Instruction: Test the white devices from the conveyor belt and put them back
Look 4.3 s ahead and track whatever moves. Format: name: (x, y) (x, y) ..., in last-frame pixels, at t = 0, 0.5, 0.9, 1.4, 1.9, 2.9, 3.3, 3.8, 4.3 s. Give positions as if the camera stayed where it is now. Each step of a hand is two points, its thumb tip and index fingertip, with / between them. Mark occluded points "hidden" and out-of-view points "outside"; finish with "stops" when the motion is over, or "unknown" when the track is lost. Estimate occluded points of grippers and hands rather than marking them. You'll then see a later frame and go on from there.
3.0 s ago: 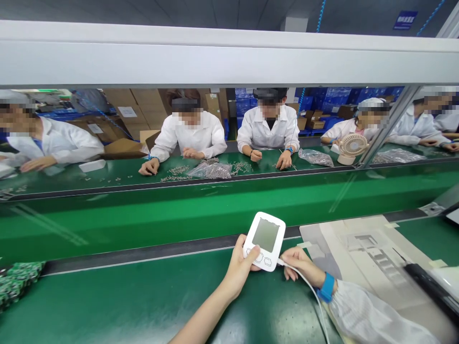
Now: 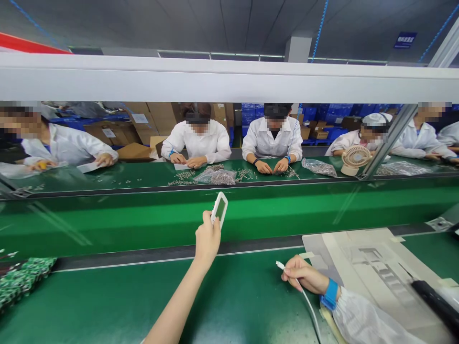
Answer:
white device with LCD screen: (219, 210) (231, 218) (238, 221) (248, 222) stops
white USB cable: (305, 295) (302, 290) (301, 289) (306, 285) (311, 278) stops
left hand: (219, 220)/(216, 217) (242, 225)/(239, 218) (258, 231)/(247, 224) (271, 240)/(275, 240) (283, 248)/(285, 242) (291, 257)/(283, 231) (285, 248)/(281, 249) (283, 246)/(285, 251) (282, 247)/(283, 250)
right hand: (283, 268)/(284, 282) (284, 266)/(285, 279) (285, 266)/(284, 281) (292, 261)/(295, 270) (301, 257)/(305, 263) (305, 260)/(312, 269) (304, 253)/(312, 262) (304, 253)/(311, 260) (303, 256)/(309, 263)

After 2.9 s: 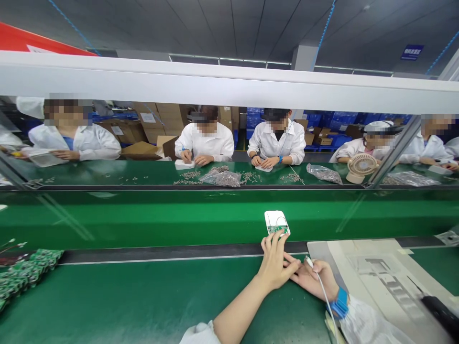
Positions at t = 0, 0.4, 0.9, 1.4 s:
left hand: (297, 263)/(289, 236) (291, 254)/(286, 254) (289, 252)/(290, 256) (288, 252)/(288, 256)

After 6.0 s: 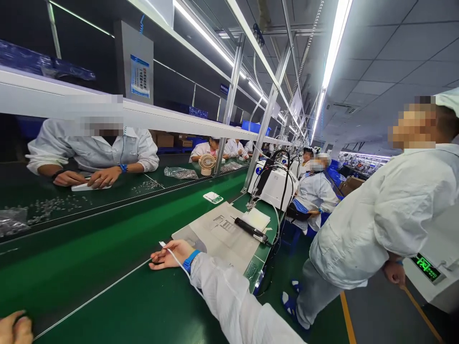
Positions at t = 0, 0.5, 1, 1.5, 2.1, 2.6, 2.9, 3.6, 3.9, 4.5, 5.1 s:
white USB cable: (186, 272) (191, 274) (134, 309) (117, 319) (112, 326) (117, 323) stops
right hand: (169, 248)/(166, 246) (167, 250)/(166, 248) (116, 313)/(109, 325) (101, 330)/outside (94, 338)/outside (96, 336)/outside (94, 337)/outside (94, 339)/outside stops

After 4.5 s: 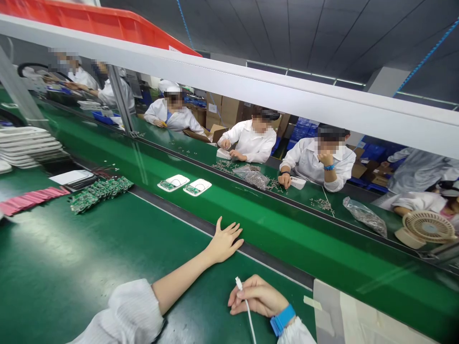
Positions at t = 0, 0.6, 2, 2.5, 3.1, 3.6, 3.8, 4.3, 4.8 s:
white USB cable: (248, 308) (248, 308) (249, 312) (249, 308) (249, 313) (270, 325) (277, 329) (277, 338) (277, 338)
white device with LCD screen: (197, 187) (197, 187) (197, 187) (197, 187) (241, 201) (246, 231) (249, 246) (258, 252) (260, 251)
left hand: (243, 239)/(245, 230) (243, 238)/(246, 226) (243, 236)/(246, 219) (237, 209)/(230, 204) (241, 205)/(238, 195) unknown
right hand: (238, 295)/(235, 303) (238, 295)/(235, 303) (239, 295)/(235, 303) (240, 295)/(236, 302) (243, 287)/(238, 300) (264, 272)/(257, 278) (272, 274)/(265, 281) (261, 279)/(255, 285) (260, 279)/(254, 288)

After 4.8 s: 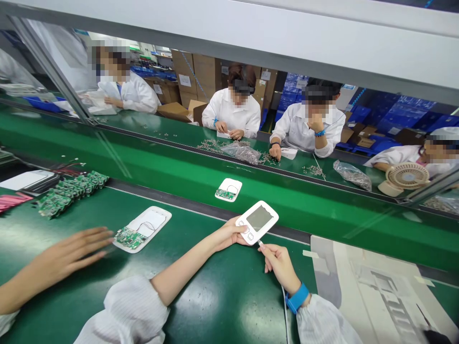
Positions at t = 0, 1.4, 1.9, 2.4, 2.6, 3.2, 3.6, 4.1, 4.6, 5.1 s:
white USB cable: (282, 288) hidden hidden (309, 290) (291, 281) (289, 286) (295, 289) (307, 312) (302, 309) (288, 285)
white device with LCD screen: (257, 223) (292, 242) (293, 242) (289, 235) (277, 224) (247, 179) (263, 198) (277, 203) stops
white device with LCD screen: (228, 190) (228, 190) (228, 190) (228, 190) (228, 190) (228, 190) (228, 190) (324, 214) (332, 213) (267, 240)
left hand: (250, 228)/(255, 219) (263, 261)/(268, 234) (263, 258)/(268, 235) (263, 248)/(265, 237) (263, 232)/(260, 226) (238, 189)/(238, 177) (271, 205)/(261, 192) (316, 224)/(308, 216) (307, 211)/(304, 208) (253, 242)/(258, 235)

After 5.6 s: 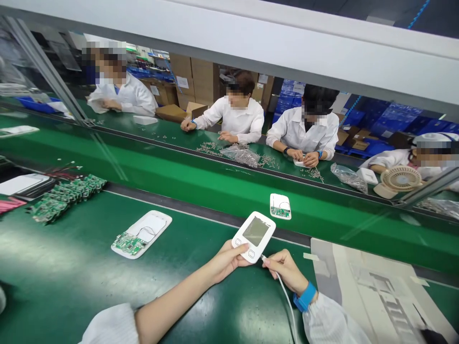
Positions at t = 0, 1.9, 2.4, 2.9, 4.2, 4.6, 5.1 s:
white device with LCD screen: (253, 237) (284, 251) (287, 259) (268, 235) (298, 220) stops
white device with exposed circuit board: (142, 234) (142, 234) (142, 234) (142, 234) (142, 234) (142, 234) (164, 316)
left hand: (250, 245)/(255, 241) (273, 276)/(280, 269) (275, 286)/(281, 274) (264, 253)/(265, 250) (272, 228)/(274, 207) (116, 266)/(119, 254) outside/(157, 343)

